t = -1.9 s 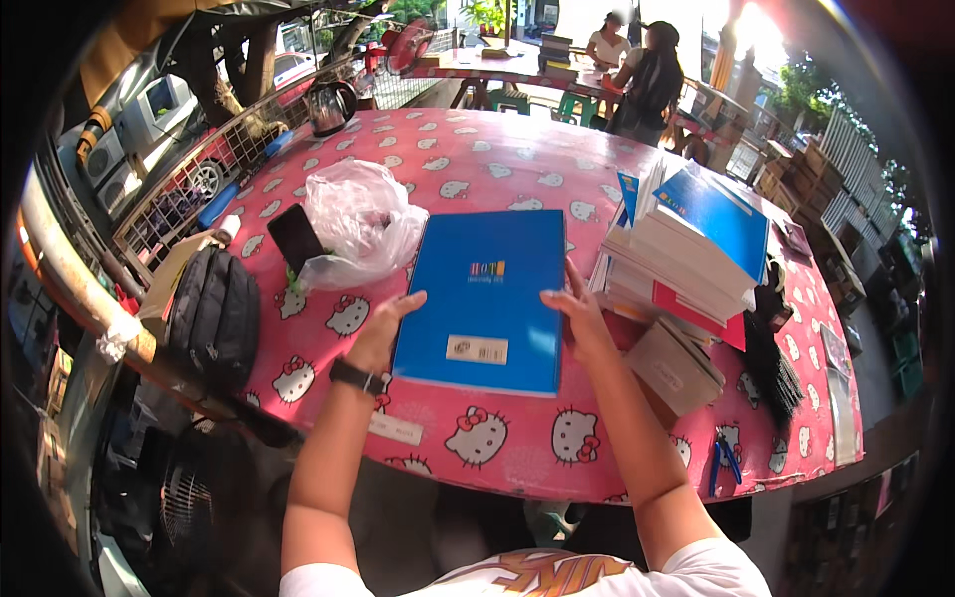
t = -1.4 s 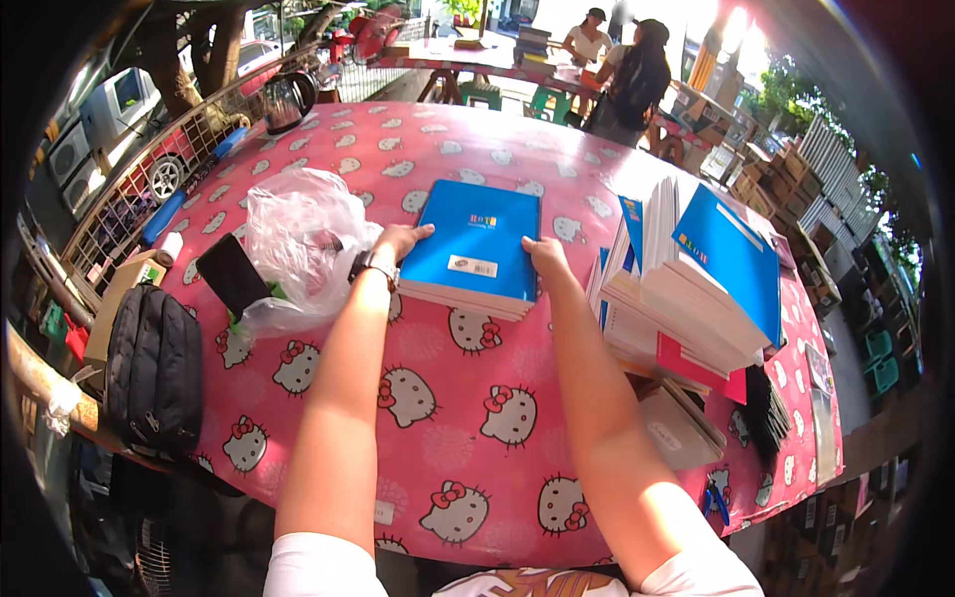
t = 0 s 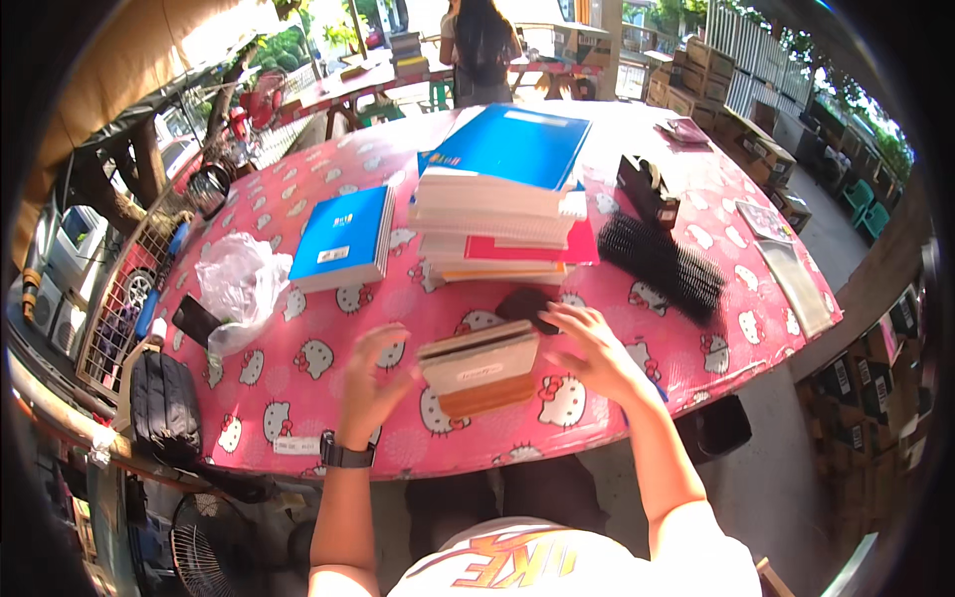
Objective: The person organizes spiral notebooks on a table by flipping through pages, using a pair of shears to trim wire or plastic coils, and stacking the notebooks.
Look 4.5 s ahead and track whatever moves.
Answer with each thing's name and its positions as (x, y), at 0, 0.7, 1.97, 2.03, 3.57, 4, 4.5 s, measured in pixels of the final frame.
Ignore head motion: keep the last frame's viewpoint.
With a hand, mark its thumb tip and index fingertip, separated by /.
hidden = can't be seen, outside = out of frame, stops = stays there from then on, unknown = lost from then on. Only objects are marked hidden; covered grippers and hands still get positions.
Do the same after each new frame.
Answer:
wooden notebook holder: (480, 369) (492, 386) stops
blue notebook with white stripes: (510, 146) (510, 146) (559, 115) (555, 113) (481, 251) (450, 230) (502, 244)
left hand: (416, 368)/(403, 334) (420, 316)/(418, 292) (449, 208)/(424, 161) (436, 193)/(393, 142) (365, 267)/(372, 255) (335, 264)/(339, 239) (394, 262)/(396, 255)
right hand: (564, 360)/(559, 319) (640, 288)/(634, 271) (652, 145)/(650, 120) (664, 146)/(661, 116) (568, 315)/(569, 302) (565, 322)/(569, 310) (577, 337)/(582, 332)

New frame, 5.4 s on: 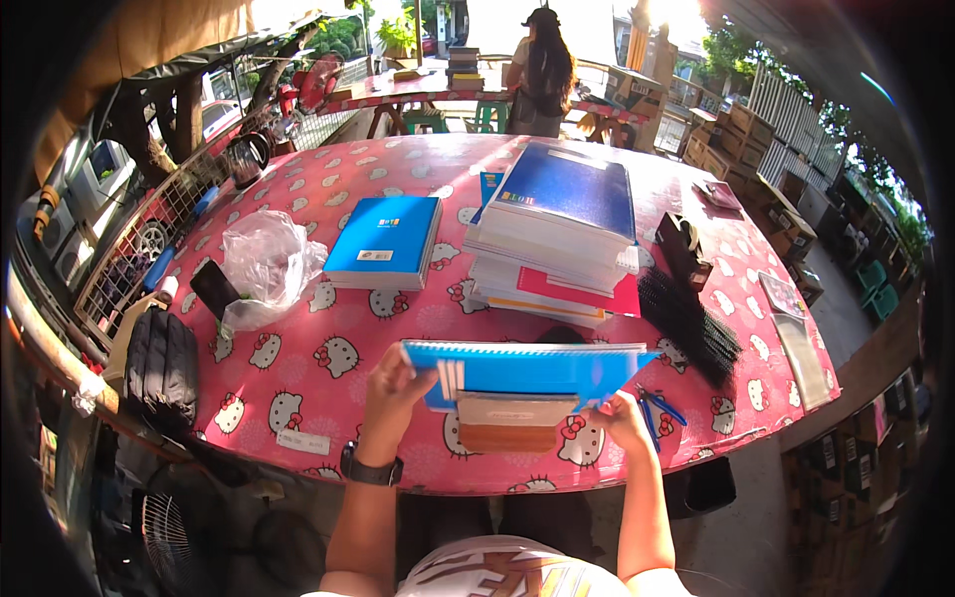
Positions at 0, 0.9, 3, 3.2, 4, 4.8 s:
blue notebook with white stripes: (522, 369) (526, 370) (515, 372) (525, 380) (497, 389) (486, 380)
black spiral coil: hidden hidden hidden (672, 339) (631, 433) (628, 427)
left hand: (438, 372)/(431, 353) (388, 340)/(411, 327) (561, 367)/(582, 341) (563, 386)/(590, 382) (593, 427)/(603, 393) unknown
right hand: (587, 413)/(591, 391) (671, 363)/(649, 352) (654, 343)/(666, 331) (666, 336)/(672, 327) (623, 447)/(617, 412) (639, 426)/(622, 408)

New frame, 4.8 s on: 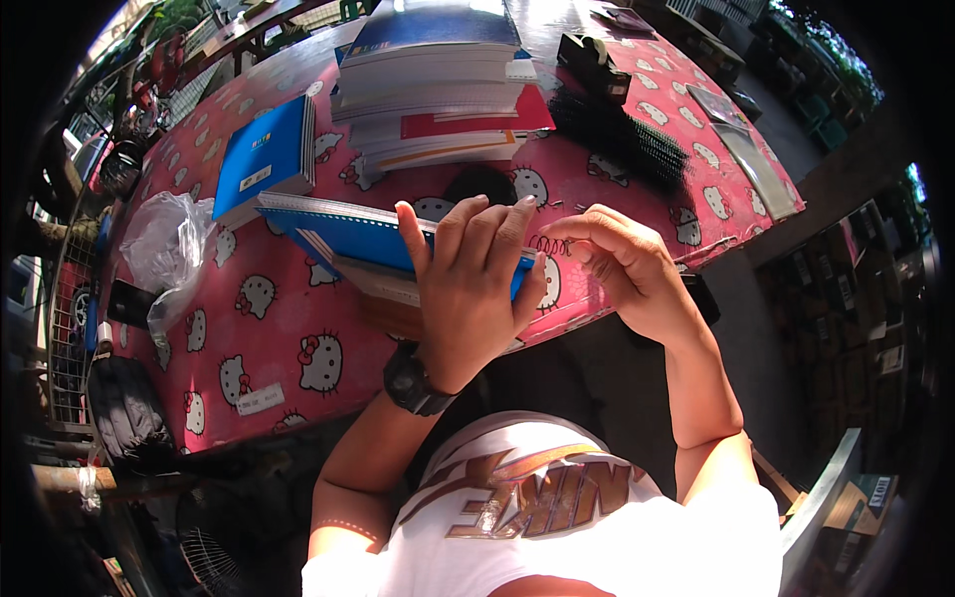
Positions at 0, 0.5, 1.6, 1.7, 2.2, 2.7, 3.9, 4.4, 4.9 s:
blue notebook with white stripes: (380, 247) (371, 244) (382, 268) (379, 266) (379, 266) (381, 247) stops
black spiral coil: (575, 249) (591, 251) (595, 271) (596, 276) (596, 272) (591, 246) (569, 250) (567, 251) (557, 244)
right hand: (589, 246)/(558, 227) (564, 260)/(549, 230) (557, 298)/(538, 279) (559, 302)/(542, 286) (556, 304)/(532, 286) (561, 257)/(541, 237) (528, 255)/(541, 240) (532, 249)/(537, 233) (543, 245)/(522, 183)

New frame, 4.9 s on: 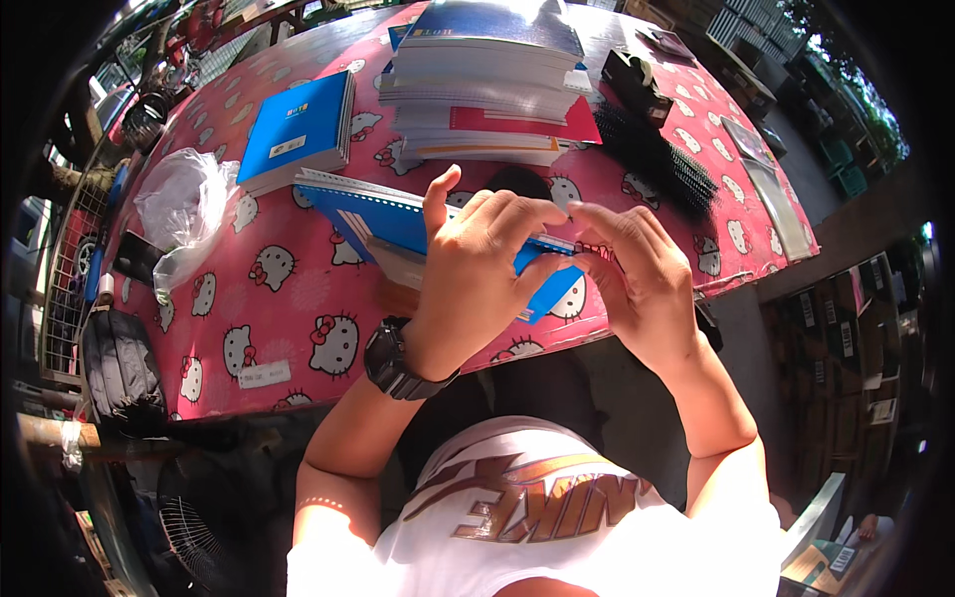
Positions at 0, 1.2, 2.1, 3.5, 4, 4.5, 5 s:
blue notebook with white stripes: (421, 234) (394, 227) (405, 239) (460, 259) (453, 252) (450, 236) (443, 237)
black spiral coil: (604, 255) (627, 311) (633, 319) (585, 282) (570, 267) (558, 256) (523, 232)
black rubber pad: (518, 182) (520, 185) (566, 209) (511, 216) (482, 197) (468, 191) (445, 175)
left hand: (564, 255)/(557, 214) (571, 284)/(563, 270) (556, 276)/(525, 250) (494, 259)/(445, 211) (501, 256)/(433, 165) (423, 225)/(382, 203) (408, 205)/(361, 156)
right hand: (588, 254)/(582, 191) (512, 217)/(501, 182) (578, 204)/(547, 213) (558, 184)/(507, 197) (512, 200)/(490, 200) (470, 185)/(464, 179) (439, 173)/(457, 173)

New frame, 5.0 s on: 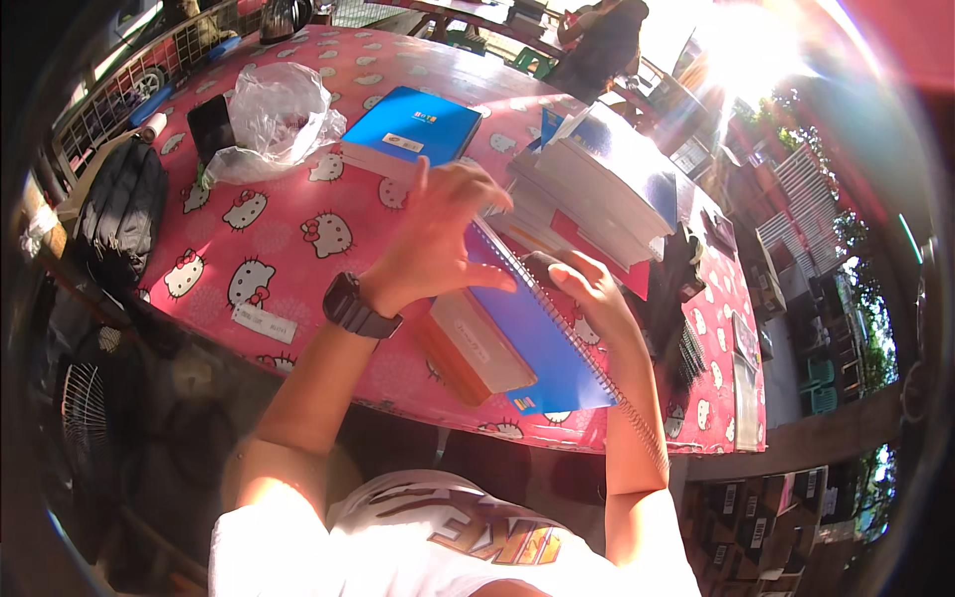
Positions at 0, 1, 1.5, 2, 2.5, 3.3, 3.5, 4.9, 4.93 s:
wooden notebook holder: (473, 346) (473, 346) (473, 346) (473, 346) (473, 346) (460, 357) (508, 337) (490, 356) (490, 356)
blue notebook with white stripes: (525, 316) (522, 317) (525, 319) (520, 320) (531, 325) (502, 333) (527, 283) (538, 307) (538, 307)
black spiral coil: (576, 345) (567, 333) (570, 326) (562, 320) (570, 329) (518, 320) (547, 254) (583, 283) (583, 283)
black rubber pad: (543, 269) (531, 241) (516, 227) (551, 203) (539, 217) (535, 309) stops
blue-handled cutters: hidden hidden hidden hidden hidden (618, 389) (618, 389) (472, 270) (473, 269)
left hand: (512, 276)/(506, 215) (474, 229)/(471, 189) (464, 215)/(469, 187) (466, 214)/(477, 194) (486, 228)/(493, 192) (445, 326)/(451, 286) (481, 339)/(455, 303) (443, 289)/(443, 267) (443, 288)/(443, 267)
right hand: (552, 269)/(545, 270) (539, 231)/(536, 233) (526, 219)/(518, 225) (585, 203)/(548, 194) (567, 208)/(530, 207) (536, 355)/(559, 319) (593, 402)/(625, 372) (457, 281)/(459, 258) (458, 281)/(460, 260)

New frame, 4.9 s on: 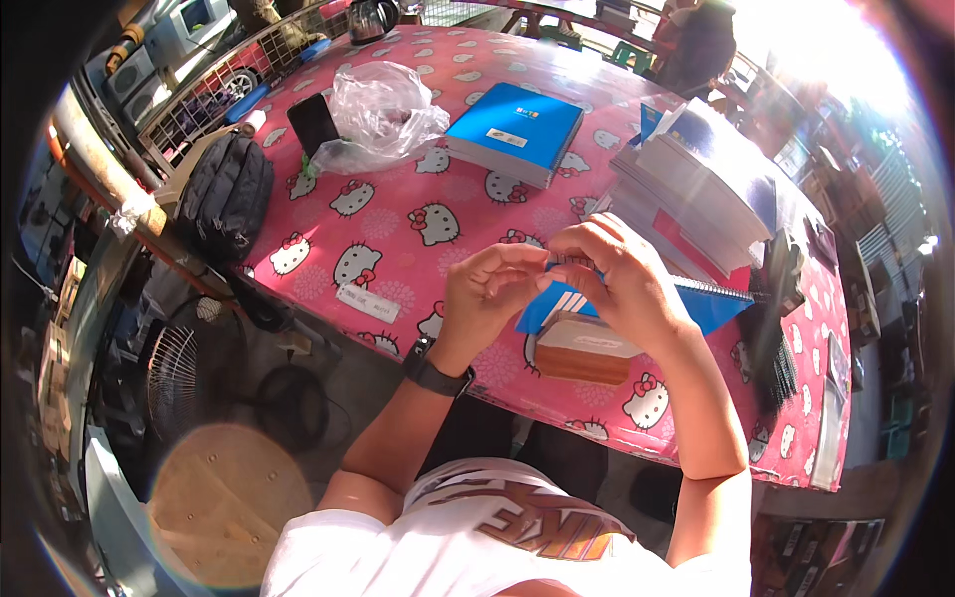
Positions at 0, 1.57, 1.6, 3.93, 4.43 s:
blue notebook with white stripes: (634, 303) (669, 303) (669, 303) (378, 268) (384, 260)
black spiral coil: (679, 282) (666, 288) (666, 288) (415, 296) (437, 270)
blue-handled cutters: (571, 261) (546, 260) (542, 261) hidden (714, 407)
left hand: (543, 279)/(543, 258) (530, 276)/(520, 265) (530, 275)/(519, 264) (424, 262)/(396, 225) (448, 271)/(442, 240)
right hand: (557, 272)/(559, 251) (541, 272)/(554, 254) (540, 274)/(552, 255) (718, 340)/(723, 324) (727, 216)/(738, 198)

